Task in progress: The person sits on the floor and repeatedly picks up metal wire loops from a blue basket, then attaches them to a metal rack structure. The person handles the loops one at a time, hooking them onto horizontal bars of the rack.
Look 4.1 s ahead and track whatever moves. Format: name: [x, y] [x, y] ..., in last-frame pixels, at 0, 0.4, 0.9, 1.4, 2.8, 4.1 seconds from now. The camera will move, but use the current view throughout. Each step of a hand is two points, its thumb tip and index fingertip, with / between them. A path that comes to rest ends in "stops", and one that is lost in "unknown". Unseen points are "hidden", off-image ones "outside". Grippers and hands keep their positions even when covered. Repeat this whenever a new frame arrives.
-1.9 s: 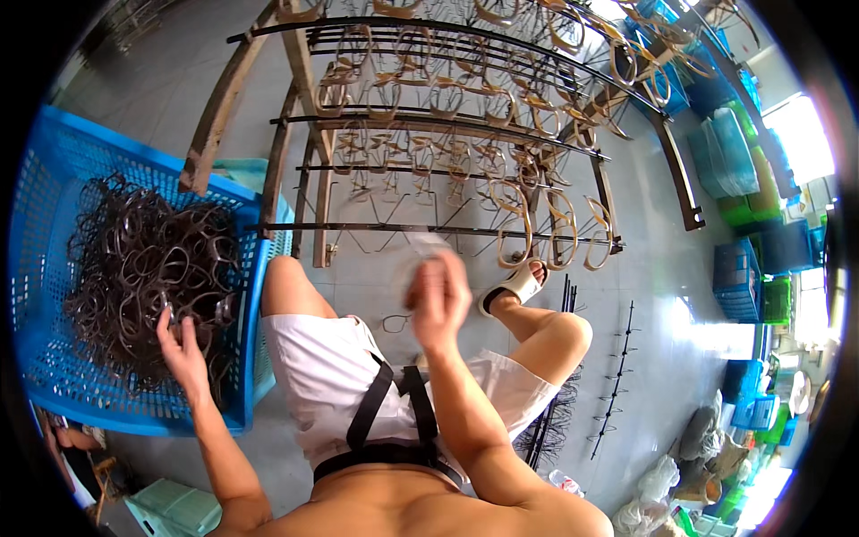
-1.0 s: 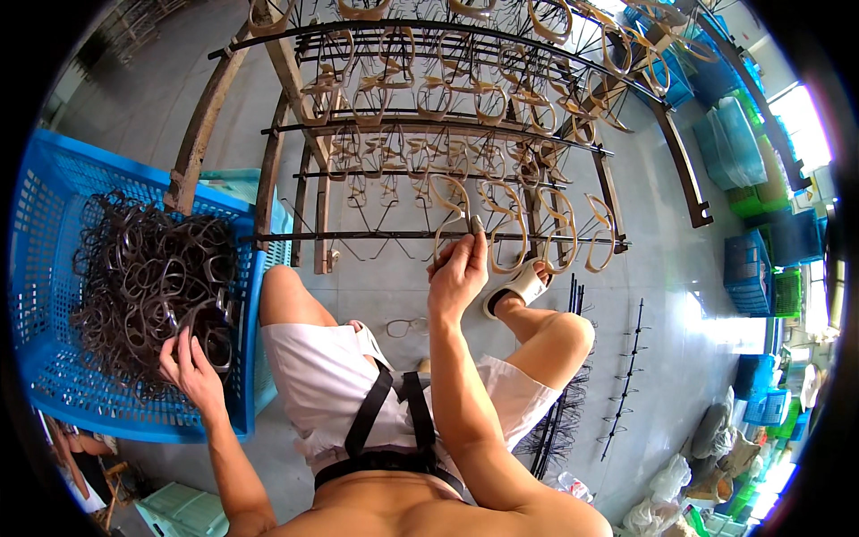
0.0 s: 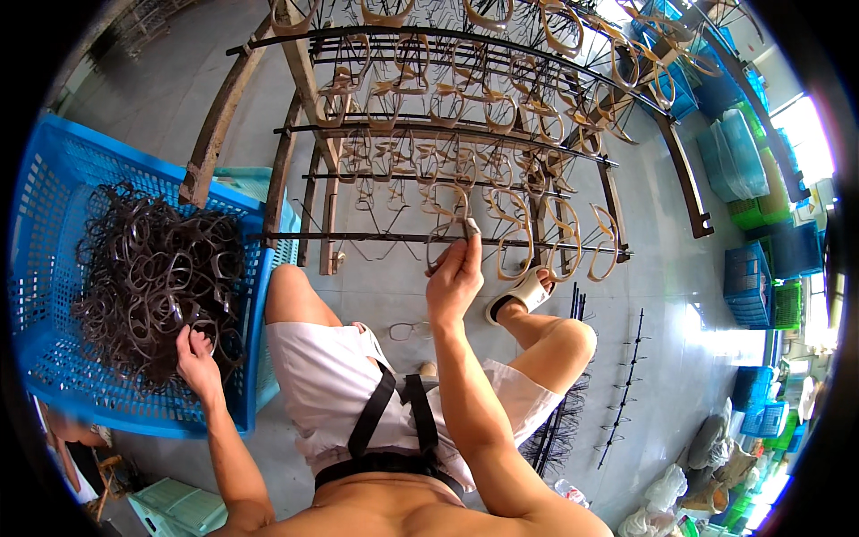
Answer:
brown eyeglass frame: hidden [202, 307] [261, 308] [335, 290] [391, 223] [392, 224]
brown eyeglass frame: hidden hidden hidden hidden [215, 292] [283, 304]
left hand: [193, 333]/[189, 325] [179, 334]/[180, 320] [220, 328]/[226, 314] [302, 339]/[306, 324] [201, 314]/[195, 298] [234, 321]/[252, 318]
right hand: [457, 244]/[464, 228] [453, 244]/[458, 232] [466, 246]/[474, 234] [340, 338]/[344, 301] [410, 236]/[399, 233] [401, 250]/[408, 231]

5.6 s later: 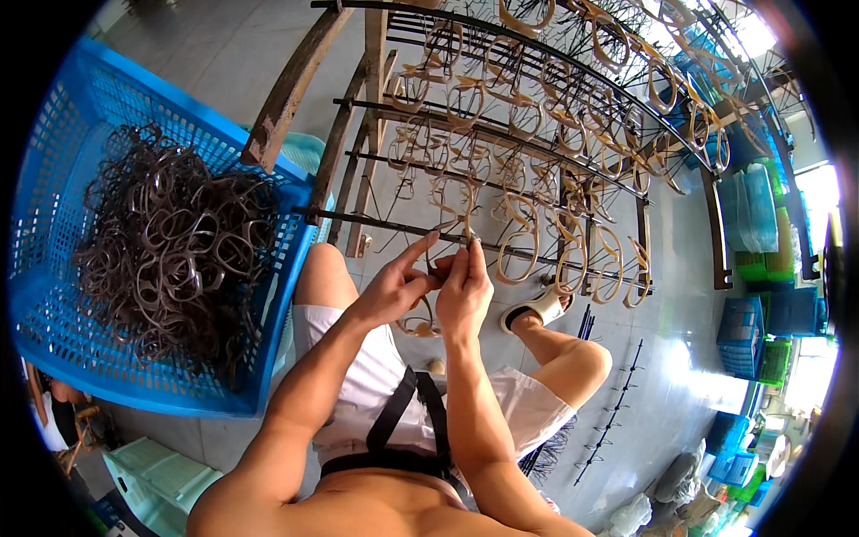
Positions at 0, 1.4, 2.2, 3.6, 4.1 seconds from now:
brown eyeglass frame: [419, 311] hidden hidden [382, 334] [383, 290]
left hand: [428, 281]/[436, 236] [431, 246]/[431, 245] [429, 249]/[429, 246] [364, 267]/[377, 278] [335, 332]/[337, 328]
right hand: [462, 250]/[460, 242] [449, 255]/[449, 252] [445, 258]/[449, 250] [427, 320]/[442, 294] [375, 321]/[364, 315]

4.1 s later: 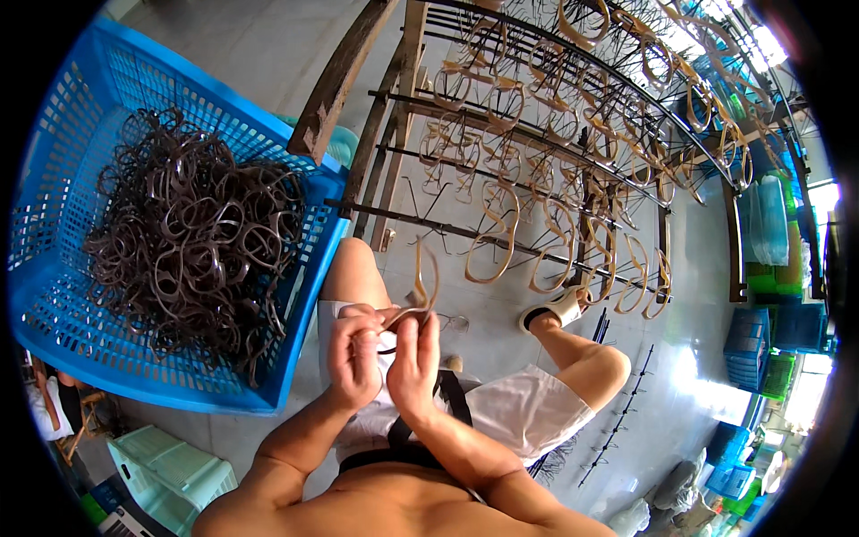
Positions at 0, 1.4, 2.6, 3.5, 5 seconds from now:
brown eyeglass frame: [417, 289] [422, 211] [423, 231] stops
brown eyeglass frame: hidden hidden hidden [691, 301] [653, 284]
left hand: [372, 331]/[374, 327] [280, 310]/[287, 291] [339, 338]/[330, 317] [256, 229]/[227, 229] [491, 359]/[504, 344]
right hand: [410, 320]/[399, 314] [422, 232]/[438, 218] [418, 297]/[431, 289] [683, 323]/[684, 313] [654, 299]/[655, 289]

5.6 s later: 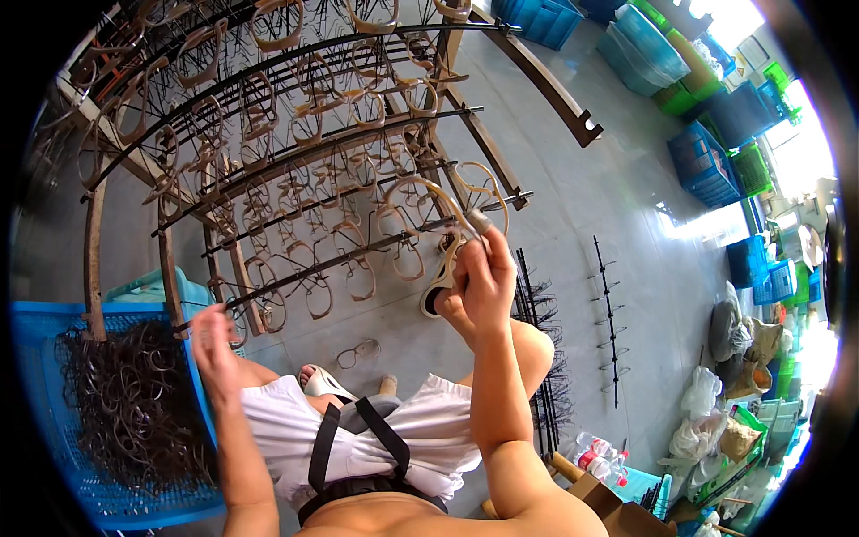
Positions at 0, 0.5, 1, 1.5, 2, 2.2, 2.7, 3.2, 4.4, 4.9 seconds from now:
brown eyeglass frame: [446, 215] [428, 216] [429, 213] [410, 224] [424, 218] stops
brown eyeglass frame: hidden hidden [130, 386] [315, 370] [350, 338] [346, 359] [376, 234] [369, 237] [349, 245] [356, 242]
brown eyeglass frame: hidden hidden hidden hidden [302, 386] [294, 392] [296, 343] [277, 353] [253, 348] [264, 352]
left hand: [214, 317]/[217, 308] [159, 353]/[146, 354] [112, 411]/[108, 401] [257, 376]/[269, 362] [290, 353]/[305, 344] [288, 355]/[298, 339] [293, 371]/[297, 356] [305, 392]/[263, 340] [265, 374]/[260, 353] [266, 369]/[267, 354]
right hand: [466, 245]/[461, 226] [460, 229]/[447, 233] [460, 227]/[450, 228] [429, 238]/[422, 224] [438, 240]/[455, 222] [369, 346]/[358, 340] [399, 249]/[395, 242] [397, 251]/[388, 247] [371, 267]/[371, 244] [328, 343]/[332, 303]

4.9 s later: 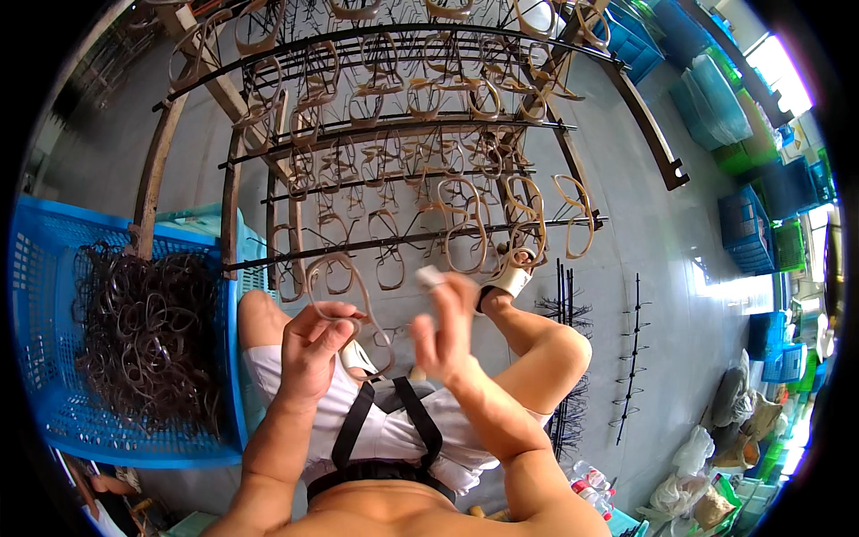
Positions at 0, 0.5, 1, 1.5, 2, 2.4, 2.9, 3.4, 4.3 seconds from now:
brown eyeglass frame: [349, 309] [415, 234] [411, 228] [382, 233] [399, 229] stops
brown eyeglass frame: hidden hidden hidden hidden [196, 307] [273, 377] [357, 235] [352, 231] [338, 238]
brown eyeglass frame: hidden hidden hidden hidden hidden hidden hidden [199, 294] [194, 316]
left hand: [345, 328]/[349, 312] [204, 301]/[195, 294] [214, 308]/[210, 301] [213, 298]/[208, 303] [185, 312]/[190, 305] [228, 356]/[249, 358] [215, 312]/[205, 299] [196, 304]/[193, 299] [183, 318]/[189, 304]
right hand: [413, 315]/[431, 276] [429, 258]/[431, 246] [423, 259]/[425, 242] [401, 258]/[407, 234] [412, 254]/[418, 236] [306, 368]/[301, 360] [367, 254]/[371, 239] [364, 247]/[355, 252] [351, 258]/[354, 237]

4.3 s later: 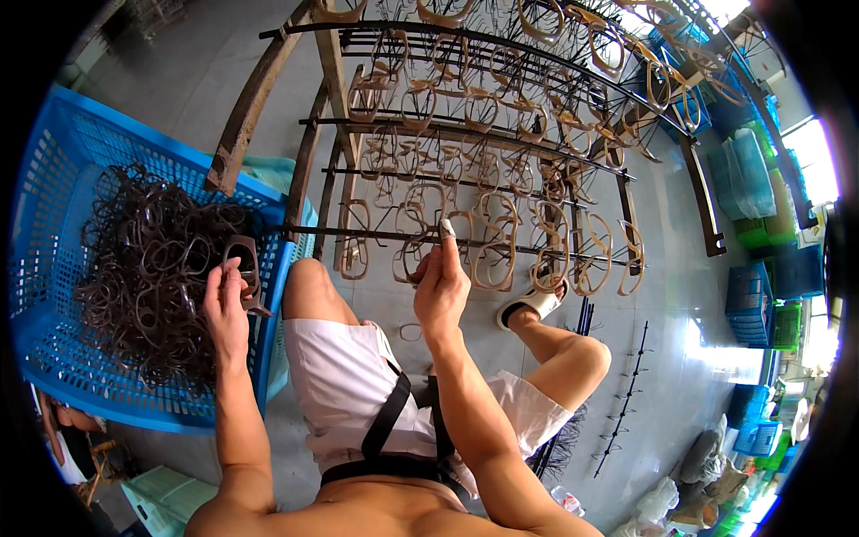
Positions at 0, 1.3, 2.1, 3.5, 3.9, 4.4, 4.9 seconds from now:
brown eyeglass frame: [243, 273] [377, 332] [409, 293] [376, 219] [362, 222] [378, 230] hidden
brown eyeglass frame: hidden [339, 346] [269, 325] [343, 272] [339, 316] [316, 299] hidden
left hand: [231, 272]/[239, 258] [345, 379]/[339, 321] [288, 328]/[268, 310] [353, 245]/[355, 238] [343, 245]/[349, 244] [319, 238]/[323, 238] [296, 224]/[291, 218]
right hand: [436, 251]/[442, 231] [392, 306]/[388, 313] [422, 275]/[412, 286] [379, 247]/[385, 229] [371, 253]/[378, 231] [386, 315]/[398, 283] [617, 254]/[624, 238]

